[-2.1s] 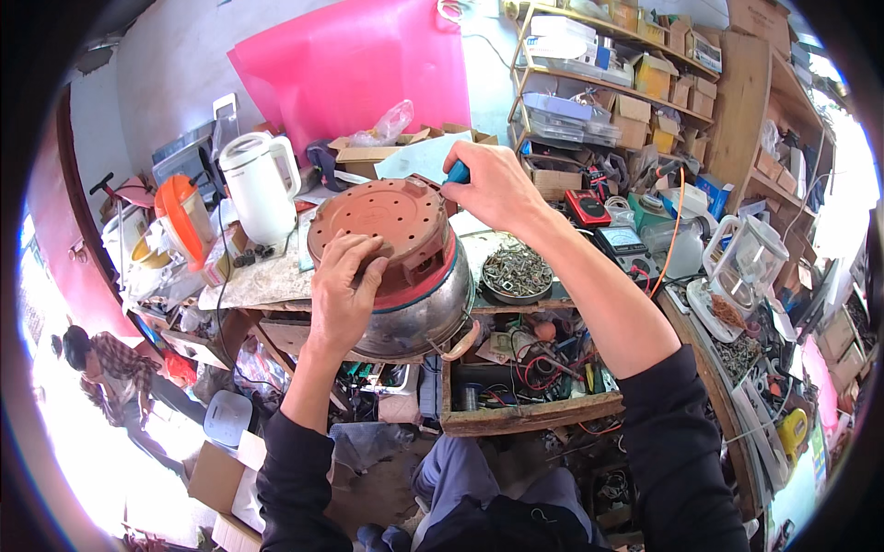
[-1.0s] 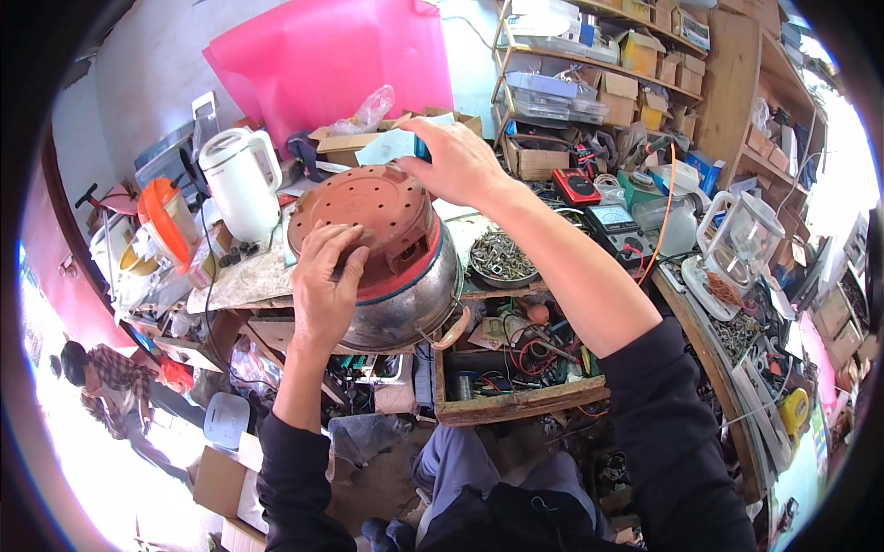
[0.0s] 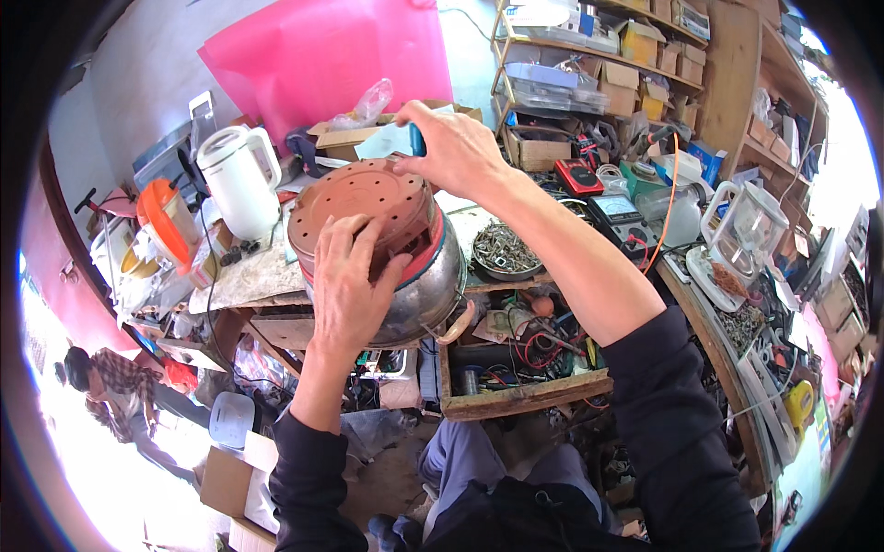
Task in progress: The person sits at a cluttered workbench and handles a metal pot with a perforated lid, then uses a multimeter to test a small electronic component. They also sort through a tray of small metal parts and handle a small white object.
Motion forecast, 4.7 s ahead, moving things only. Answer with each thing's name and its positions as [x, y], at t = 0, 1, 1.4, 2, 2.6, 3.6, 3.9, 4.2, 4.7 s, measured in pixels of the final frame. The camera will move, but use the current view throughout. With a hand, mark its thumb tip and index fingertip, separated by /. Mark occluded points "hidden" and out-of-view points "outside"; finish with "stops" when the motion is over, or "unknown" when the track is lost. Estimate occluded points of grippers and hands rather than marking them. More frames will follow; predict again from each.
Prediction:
steel electric pot with red perforated base: [381, 251] [381, 249] [375, 251] [371, 250] [366, 249] stops
blue-handled screwdriver: [416, 141] [422, 137] [428, 144] [425, 141] [423, 142] [371, 115] [363, 124] stops
right hand: [401, 161]/[403, 118] [407, 153]/[401, 117] [407, 159]/[407, 118] [406, 159]/[402, 128] [403, 164]/[406, 126] [362, 129]/[366, 99] [355, 138]/[359, 110] [357, 138]/[361, 111] [358, 136]/[354, 110]

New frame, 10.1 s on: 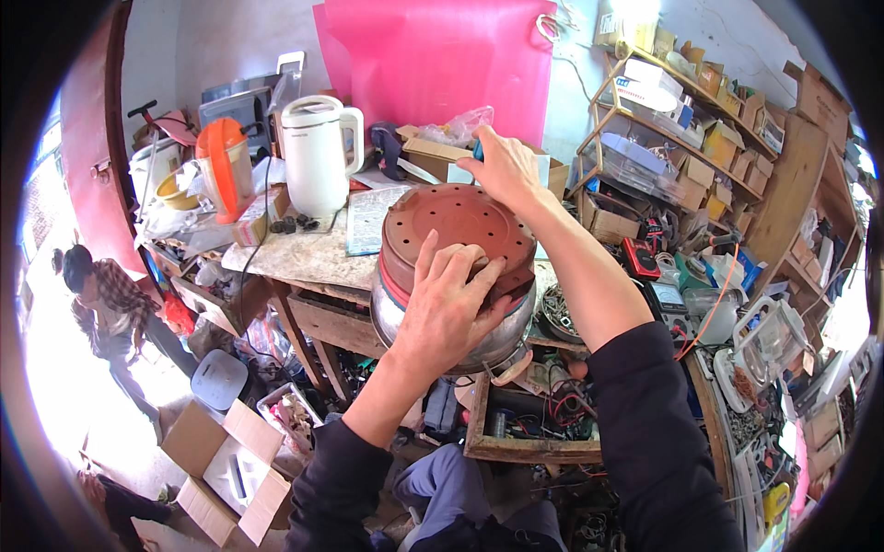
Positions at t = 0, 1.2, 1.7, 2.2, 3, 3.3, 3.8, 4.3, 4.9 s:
steel electric pot with red perforated base: [456, 276] [454, 276] [452, 279] [447, 279] [434, 285] [429, 281] [425, 288] [444, 286] [447, 285]
blue-handled screwdriver: [478, 152] [463, 137] [399, 163] [394, 162] [399, 175] [384, 163] hidden hidden hidden
right hand: [466, 160]/[478, 135] [452, 148]/[456, 123] [387, 179]/[388, 150] [384, 180]/[385, 147] [405, 181]/[402, 177] [389, 179]/[397, 168] [388, 182]/[398, 169] [387, 181]/[394, 171] [382, 181]/[380, 165]

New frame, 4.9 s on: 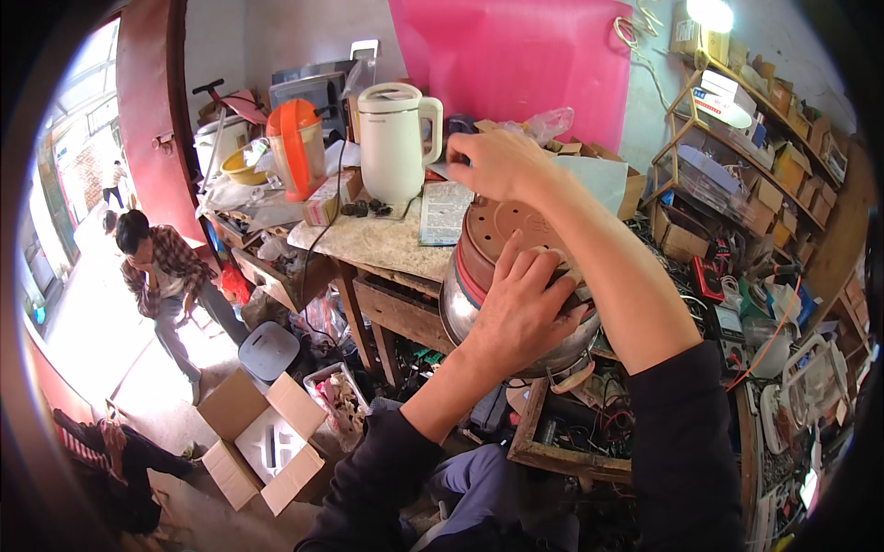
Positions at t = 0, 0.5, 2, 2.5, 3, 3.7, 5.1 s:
steel electric pot with red perforated base: [521, 287] [515, 287] [544, 283] [546, 285] [547, 288] [548, 288] hidden
blue-handled screwdriver: hidden [464, 163] [485, 138] [625, 362] [652, 285] [624, 197] [631, 202]
left hand: [574, 313]/[577, 279] [573, 311]/[576, 274] [570, 306]/[578, 271] [565, 302]/[570, 258] [565, 297]/[574, 262] [569, 297]/[578, 265] [586, 299]/[595, 266]
right hand: [462, 175]/[460, 158] [452, 177]/[458, 148] [466, 147]/[477, 117] [610, 356]/[606, 362] [636, 289]/[639, 271] [608, 199]/[613, 183] [622, 212]/[629, 167]

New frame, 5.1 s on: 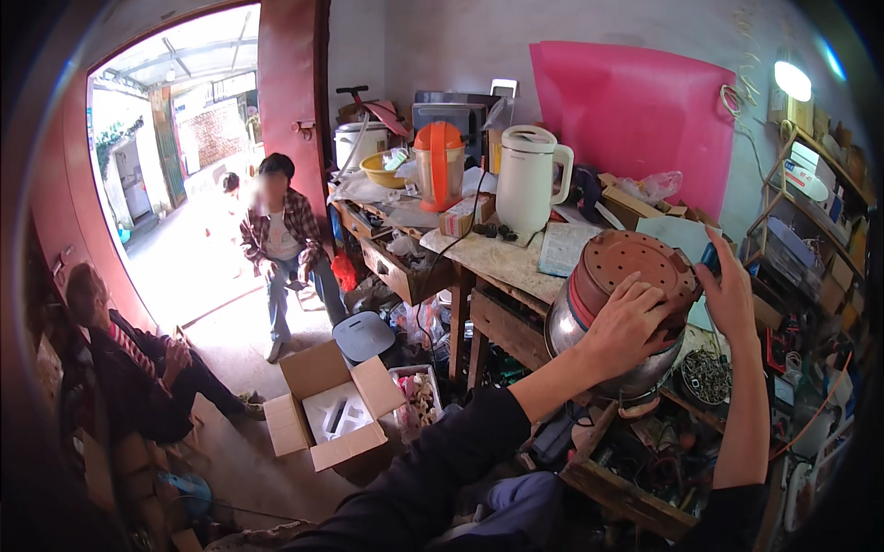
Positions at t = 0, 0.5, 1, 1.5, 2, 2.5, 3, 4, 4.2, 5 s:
steel electric pot with red perforated base: hidden hidden hidden hidden hidden hidden [622, 314] [586, 263] [598, 227] [627, 267]
blue-handled screwdriver: [709, 257] [704, 253] [667, 205] [661, 210] [654, 209] [675, 201] [659, 451] [647, 472] stops
left hand: [661, 333]/[673, 305] [651, 330]/[665, 303] [651, 334]/[665, 304] [650, 335]/[665, 305] [648, 334]/[662, 304] [654, 332]/[668, 305] [654, 326]/[665, 299] [564, 230]/[546, 205] [540, 236]/[526, 222] [559, 326]/[563, 327]
right hand: [701, 265]/[711, 227] [688, 264]/[702, 239] [656, 211]/[665, 191] [651, 218]/[656, 192] [643, 219]/[650, 193] [664, 206]/[675, 187] [655, 464]/[662, 450] [653, 294]/[642, 293] [664, 260]/[660, 261] [594, 274]/[594, 274]

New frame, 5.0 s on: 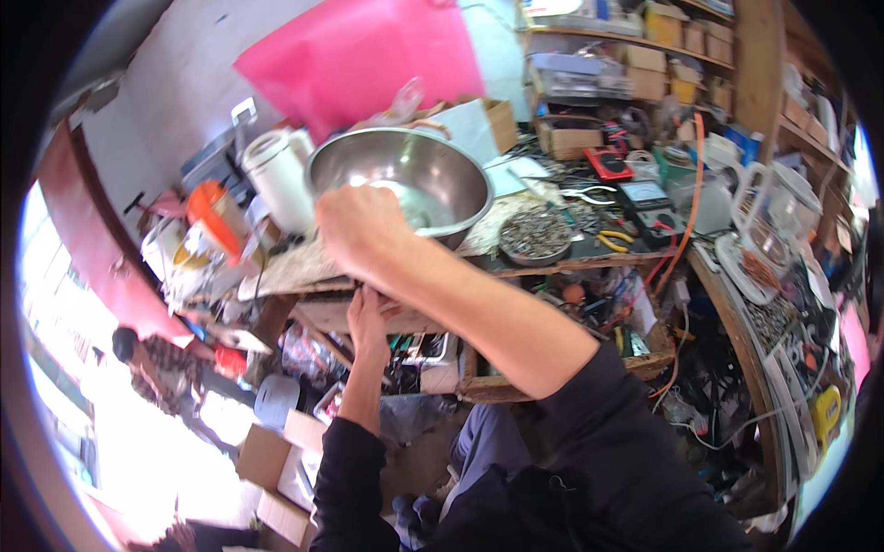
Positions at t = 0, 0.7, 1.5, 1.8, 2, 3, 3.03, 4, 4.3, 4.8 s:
steel electric pot with red perforated base: [401, 193] [385, 190] [395, 218] stops
black power cord: hidden hidden hidden hidden [740, 356] [735, 354] [734, 354] [600, 381] [511, 403] [506, 370]
left hand: [374, 286]/[382, 282] [399, 294]/[408, 295] [392, 306]/[404, 305] [351, 343]/[358, 340] [322, 383]/[328, 379] [358, 388]/[365, 386] [359, 386]/[366, 385] [497, 352]/[541, 371] [468, 306]/[480, 300] [439, 316]/[443, 310]
right hand: [339, 233]/[341, 232] [358, 247]/[347, 237] [688, 379]/[702, 369] [715, 378]/[743, 363] [723, 394]/[735, 372] [743, 370]/[754, 364] [744, 367]/[754, 360] [602, 432]/[600, 410] [537, 438]/[519, 431] [590, 338]/[566, 324]

